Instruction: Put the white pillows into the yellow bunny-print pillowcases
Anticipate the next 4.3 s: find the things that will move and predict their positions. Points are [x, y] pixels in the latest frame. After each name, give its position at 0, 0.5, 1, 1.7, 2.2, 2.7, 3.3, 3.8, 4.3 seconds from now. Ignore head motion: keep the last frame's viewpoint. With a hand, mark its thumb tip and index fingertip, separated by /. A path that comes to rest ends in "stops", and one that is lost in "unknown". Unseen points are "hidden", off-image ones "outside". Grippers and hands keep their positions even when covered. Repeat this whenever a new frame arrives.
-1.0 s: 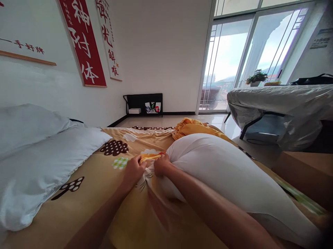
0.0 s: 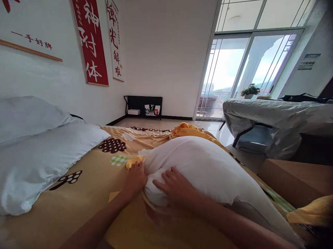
white pillow: [208, 173] [208, 171] [211, 174] [215, 170] [212, 170] [208, 177] [208, 181] [202, 183] [202, 180]
yellow bunny-print pillowcase: [164, 221] [166, 224] [170, 218] [172, 209] [173, 211] [161, 202] [143, 189] [147, 191] [151, 194]
left hand: [143, 175]/[144, 168] [147, 182]/[144, 187] [157, 182]/[151, 186] [171, 182]/[167, 182] [172, 182]/[171, 182] unknown
right hand: [163, 196]/[155, 183] [163, 186]/[153, 174] [162, 187]/[160, 185] [173, 172]/[170, 171] [175, 176]/[174, 176] [174, 197]/[163, 191] [166, 177]/[157, 171] [161, 210]/[152, 198] [157, 180]/[150, 170]

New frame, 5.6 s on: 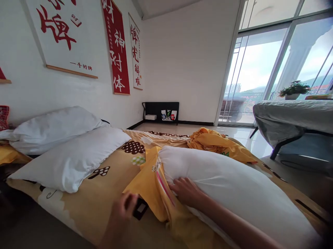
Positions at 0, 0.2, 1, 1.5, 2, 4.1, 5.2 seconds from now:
white pillow: [234, 192] [230, 189] [225, 187] [228, 189] [222, 190] stops
yellow bunny-print pillowcase: [164, 197] [165, 193] [161, 192] [162, 192] [163, 192] [155, 198] [155, 197]
left hand: [138, 193]/[135, 202] [162, 203]/[160, 203] [175, 207]/[178, 215] unknown
right hand: [174, 191]/[169, 187] [175, 190]/[173, 190] [172, 189]/[173, 191] [176, 198]/[172, 196] [165, 185]/[167, 186] [151, 193]/[155, 185] [160, 197]/[159, 192]

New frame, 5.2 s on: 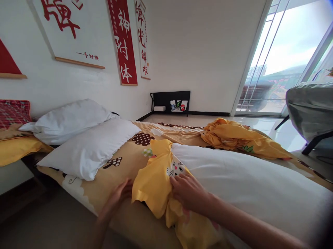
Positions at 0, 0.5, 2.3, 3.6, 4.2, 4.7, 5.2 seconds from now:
yellow bunny-print pillowcase: [169, 194] [170, 193] [172, 187] [177, 186] [175, 195] [178, 185] [179, 185]
left hand: [127, 181]/[132, 183] [140, 172]/[142, 174] [144, 168]/[150, 169] [153, 169]/[155, 167] [147, 162]/[154, 165] [151, 164]/[150, 159] [158, 167]/[158, 165]
right hand: [175, 193]/[174, 188] [181, 187]/[184, 191] [175, 177]/[175, 181] [157, 148]/[160, 153] [155, 165]/[158, 164] [164, 185]/[162, 189] [165, 199]/[166, 202]

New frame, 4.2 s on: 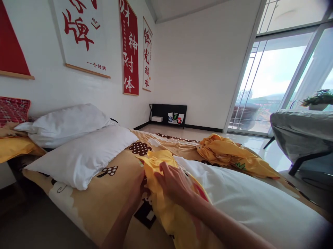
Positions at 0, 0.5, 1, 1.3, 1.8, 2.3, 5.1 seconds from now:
yellow bunny-print pillowcase: [174, 207] [177, 197] [178, 197] [179, 206] [179, 208] [178, 209] [163, 225]
left hand: [147, 171]/[153, 175] [152, 173]/[151, 169] [159, 178]/[159, 175] [160, 183]/[159, 174] [159, 180]/[160, 177] [157, 192]/[154, 180] [125, 201]/[121, 203]
right hand: [156, 175]/[158, 175] [163, 197]/[161, 201] [163, 212]/[164, 215] [162, 165]/[170, 176] [160, 171]/[167, 176] [159, 169]/[164, 176] outside

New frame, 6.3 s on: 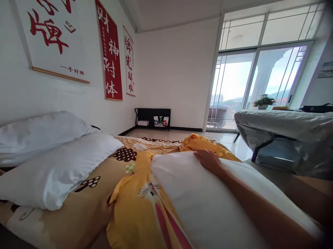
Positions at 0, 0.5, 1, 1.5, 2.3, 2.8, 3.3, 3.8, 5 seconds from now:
white pillow: [221, 201] [234, 198] [239, 196] [242, 190] [239, 188] [242, 188] [246, 186] [242, 183] hidden
yellow bunny-print pillowcase: [140, 207] [134, 173] [131, 186] [128, 183] [129, 184] [129, 184] [143, 159] [147, 162] [152, 168]
left hand: [118, 199]/[121, 196] [127, 188]/[127, 186] [149, 144]/[146, 144] [140, 153]/[140, 150] [142, 155]/[139, 152] [142, 153]/[141, 153] [160, 154]/[159, 153] [173, 152]/[171, 152] [175, 165]/[178, 165]
right hand: [196, 152]/[196, 155] [221, 187]/[212, 184] [165, 164]/[167, 143] [158, 181]/[149, 162] [159, 183]/[150, 166] [159, 183]/[149, 168] [168, 163]/[168, 157] [181, 168]/[175, 163] unknown

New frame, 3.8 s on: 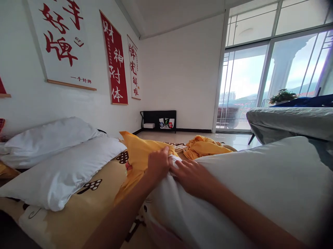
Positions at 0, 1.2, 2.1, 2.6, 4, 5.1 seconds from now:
white pillow: [239, 194] hidden [224, 209] [223, 210] [209, 200] [209, 200]
yellow bunny-print pillowcase: [142, 166] [147, 173] [140, 177] [149, 170] [141, 179] [138, 182]
left hand: [168, 156]/[167, 156] [171, 170]/[175, 170] [154, 204]/[153, 208] [121, 148]/[126, 154] [111, 158]/[117, 158] [103, 135]/[107, 138]

